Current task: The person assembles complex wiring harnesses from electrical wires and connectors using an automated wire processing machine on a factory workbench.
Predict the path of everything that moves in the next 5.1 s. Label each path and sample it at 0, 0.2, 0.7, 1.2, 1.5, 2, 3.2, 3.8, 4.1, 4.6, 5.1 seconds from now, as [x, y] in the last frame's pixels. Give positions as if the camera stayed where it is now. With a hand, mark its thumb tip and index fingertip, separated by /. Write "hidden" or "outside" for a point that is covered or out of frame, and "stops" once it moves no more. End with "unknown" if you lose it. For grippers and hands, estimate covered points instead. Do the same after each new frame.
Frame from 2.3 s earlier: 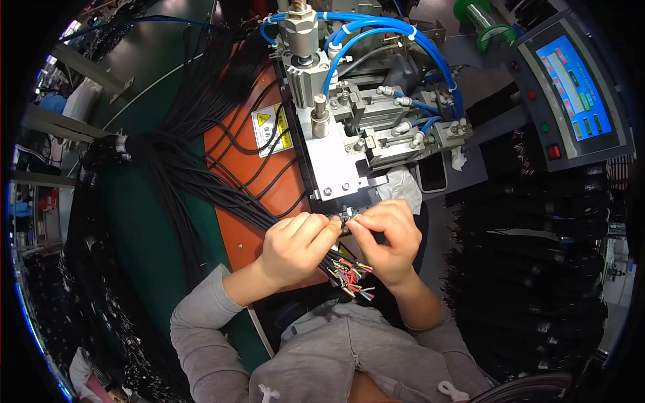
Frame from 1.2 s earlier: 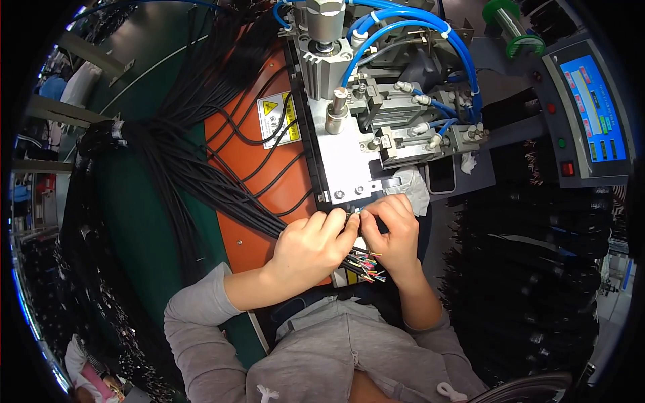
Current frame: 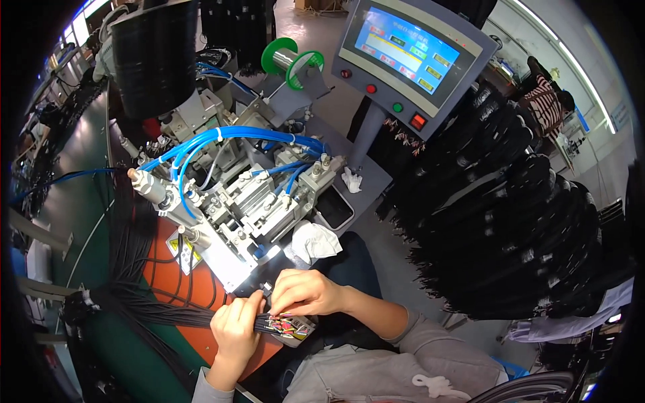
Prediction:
bundle of black cables with colored wire ends: [181, 315] [181, 318] [178, 315] [182, 317] [183, 317] [182, 317] [191, 326] [191, 325] [194, 325] [191, 325] [185, 321]
left hand: [261, 304]/[257, 295] [256, 317]/[255, 299] [266, 308]/[258, 297] [270, 307]/[265, 301] [269, 308]/[265, 301] [267, 307]/[264, 301] [275, 311]/[271, 290] [278, 314]/[274, 293] [280, 308]/[274, 291] [275, 304]/[274, 289] [270, 302]/[267, 295]
right hand: [283, 315]/[273, 311] [273, 306]/[271, 297] [266, 303]/[266, 282] [277, 296]/[275, 290] [276, 297]/[272, 292] [274, 295]/[278, 288] [282, 280]/[285, 279] [286, 281]/[287, 279] [285, 280]/[287, 279] [282, 280]/[289, 279] [286, 274]/[287, 275]

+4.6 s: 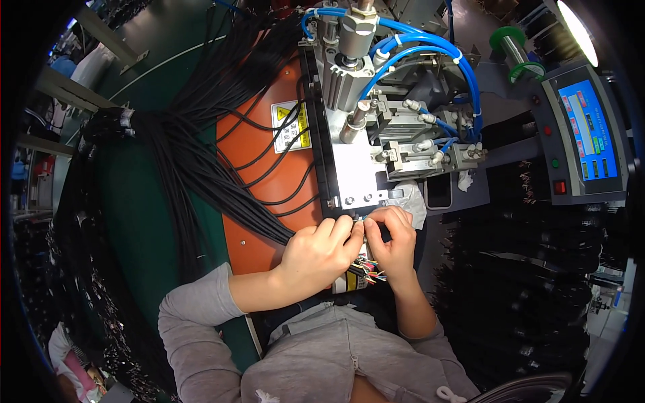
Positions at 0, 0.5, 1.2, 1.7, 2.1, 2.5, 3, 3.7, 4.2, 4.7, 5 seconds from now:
bundle of black cables with colored wire ends: [240, 205] [238, 197] [232, 195] [233, 190] [233, 192] [234, 195] [237, 197] [238, 202] [239, 200] [237, 202] [234, 191]
left hand: [345, 238]/[355, 224] [343, 233]/[346, 225] [334, 235]/[339, 218] [344, 241]/[353, 221] [351, 238]/[350, 224] [353, 238]/[348, 226] [344, 243]/[358, 226] [344, 244]/[353, 226] [333, 238]/[344, 224] [330, 242]/[345, 218] [346, 243]/[358, 224]
right hand: [366, 220]/[372, 224] [368, 215]/[368, 217] [353, 254]/[344, 244] [358, 232]/[365, 225] [357, 229]/[364, 222] [360, 225]/[372, 227] [372, 238]/[377, 233] [367, 220]/[372, 220] [363, 215]/[365, 215] [348, 254]/[351, 244] [355, 241]/[365, 230]

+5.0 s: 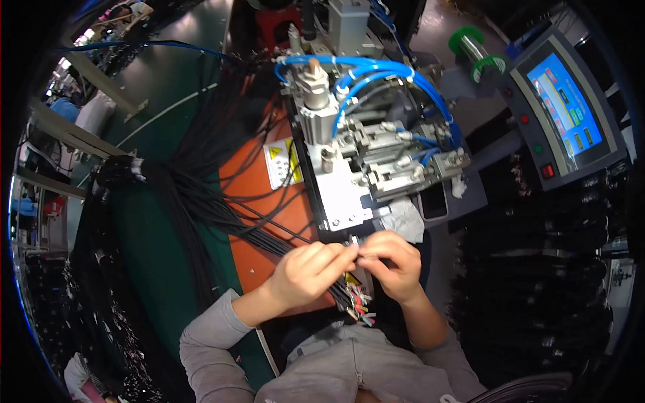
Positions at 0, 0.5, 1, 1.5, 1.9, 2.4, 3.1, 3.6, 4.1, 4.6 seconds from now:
left hand: [347, 264]/[354, 246] [348, 262]/[344, 251] [344, 259]/[342, 252] [345, 267]/[357, 252] [342, 264]/[351, 245] [340, 254]/[346, 245] [336, 258]/[347, 239] [344, 257]/[344, 243] [346, 259]/[341, 250] [347, 257]/[341, 251]
right hand: [355, 262]/[362, 250] [355, 254]/[358, 246] [354, 250]/[364, 245] [369, 245]/[371, 243] [365, 241]/[369, 242] [361, 235]/[364, 236] [352, 263]/[351, 254] [350, 253]/[360, 240] [352, 254]/[358, 241] [353, 251]/[357, 245]

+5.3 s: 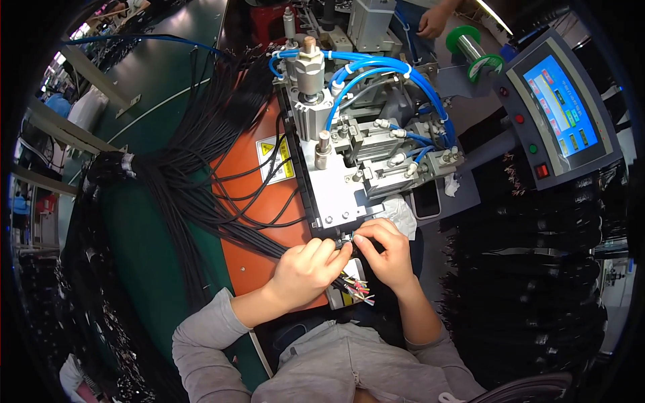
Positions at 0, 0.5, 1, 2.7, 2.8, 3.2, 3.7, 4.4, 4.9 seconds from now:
left hand: [334, 259]/[343, 245] [332, 258]/[343, 240] [334, 249]/[339, 240] [320, 248]/[317, 234] [326, 252]/[328, 231] [327, 258]/[340, 237] [335, 254]/[331, 246] [338, 256]/[329, 256] [334, 264]/[345, 247]
right hand: [357, 238]/[361, 236] [355, 236]/[358, 236] [353, 231]/[353, 237] [403, 279]/[401, 271] [361, 248]/[354, 236] [338, 263]/[342, 254] [342, 245]/[345, 239] [346, 248]/[354, 246] [358, 248]/[361, 245]

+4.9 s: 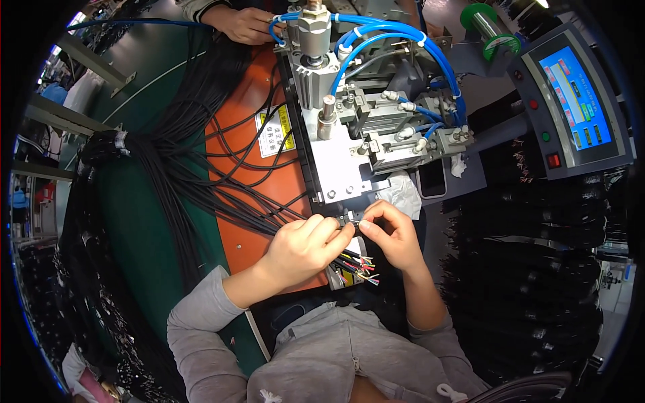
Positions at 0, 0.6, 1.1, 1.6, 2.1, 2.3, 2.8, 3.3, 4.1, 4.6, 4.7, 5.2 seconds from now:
left hand: [335, 242]/[347, 224] [333, 240]/[344, 219] [333, 234]/[343, 220] [320, 234]/[328, 222] [343, 241]/[352, 220] [340, 235]/[338, 223] [343, 236]/[333, 230] [344, 239]/[332, 235] [338, 243]/[349, 227] [335, 238]/[343, 219] stops
right hand: [360, 226]/[363, 223] [359, 219]/[364, 223] [355, 216]/[358, 217] [354, 207]/[357, 211] [357, 236]/[363, 226] [347, 227]/[360, 218] [345, 227]/[346, 224] [347, 223]/[355, 218] [363, 220]/[364, 216] [358, 218]/[363, 220] [359, 213]/[363, 215] [353, 214]/[356, 213]

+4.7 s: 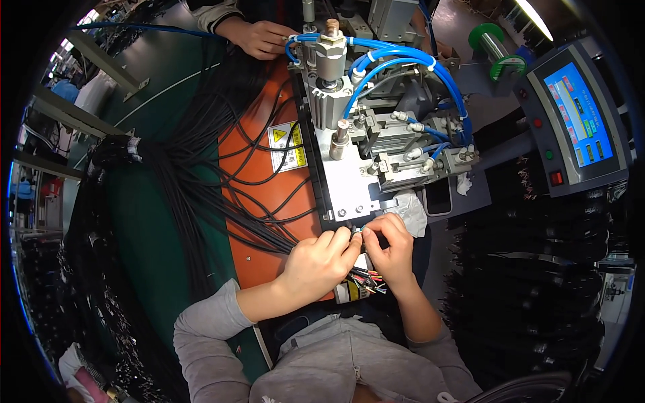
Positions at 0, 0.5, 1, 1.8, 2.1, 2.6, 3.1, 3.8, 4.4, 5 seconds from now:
left hand: [343, 252]/[352, 235] [339, 250]/[348, 233] [340, 245]/[346, 235] [340, 256]/[359, 235] [351, 256]/[347, 243] [348, 255]/[348, 244] [341, 252]/[357, 237] [343, 247]/[356, 233] [326, 251]/[333, 236] [350, 254]/[349, 239]
right hand: [367, 229]/[371, 231] [360, 229]/[364, 229] [358, 228]/[359, 225] [360, 258]/[366, 247] [361, 255]/[374, 237] [357, 247]/[363, 240] [369, 239]/[370, 236] [363, 230]/[369, 232] [365, 223]/[368, 222] [355, 253]/[365, 242]

